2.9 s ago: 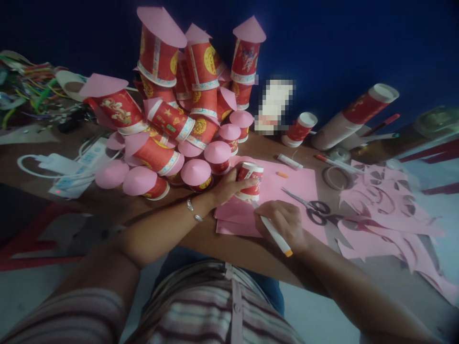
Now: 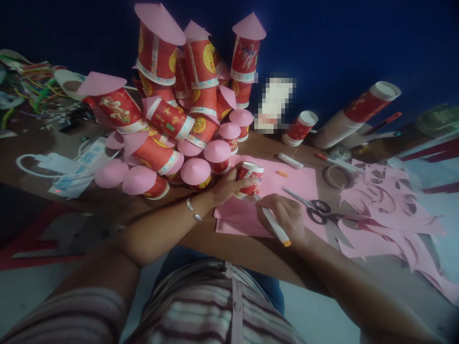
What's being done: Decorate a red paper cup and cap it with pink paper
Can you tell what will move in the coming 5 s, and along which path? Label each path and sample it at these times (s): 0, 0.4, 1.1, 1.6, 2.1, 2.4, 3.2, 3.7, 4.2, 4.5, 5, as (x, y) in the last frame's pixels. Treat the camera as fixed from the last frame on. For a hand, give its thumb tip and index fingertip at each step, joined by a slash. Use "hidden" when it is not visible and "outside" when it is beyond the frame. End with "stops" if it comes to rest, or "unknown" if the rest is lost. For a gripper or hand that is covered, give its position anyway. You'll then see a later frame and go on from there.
white marker with orange end: (275, 226) (274, 226) (274, 226) (274, 227) (272, 228) (275, 238) (271, 233) (277, 232) (275, 229) stops
right hand: (260, 206)/(257, 207) (260, 207)/(257, 209) (261, 206)/(258, 210) (260, 208)/(257, 213) (258, 209)/(255, 213) (257, 216)/(255, 217) (255, 215)/(251, 214) (259, 212)/(255, 213) (258, 210)/(255, 212) (257, 209)/(255, 210) (256, 212)/(254, 215)

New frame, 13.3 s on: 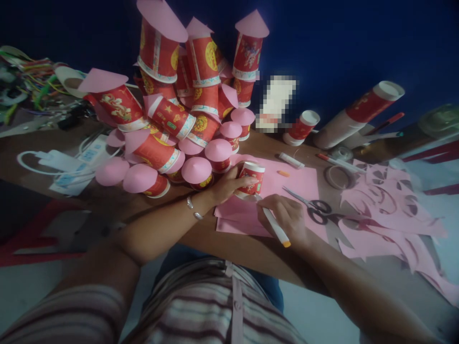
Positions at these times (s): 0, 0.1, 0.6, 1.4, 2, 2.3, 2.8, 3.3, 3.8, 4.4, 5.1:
white marker with orange end: (275, 226) (275, 225) (274, 228) (272, 228) (271, 229) (271, 228) (273, 236) (271, 233) (275, 231) stops
right hand: (261, 205)/(258, 209) (261, 206)/(259, 209) (260, 207)/(258, 212) (259, 208)/(256, 213) (259, 209)/(255, 212) (258, 209)/(255, 212) (256, 215)/(254, 217) (255, 215)/(252, 212) (259, 210)/(257, 213) stops

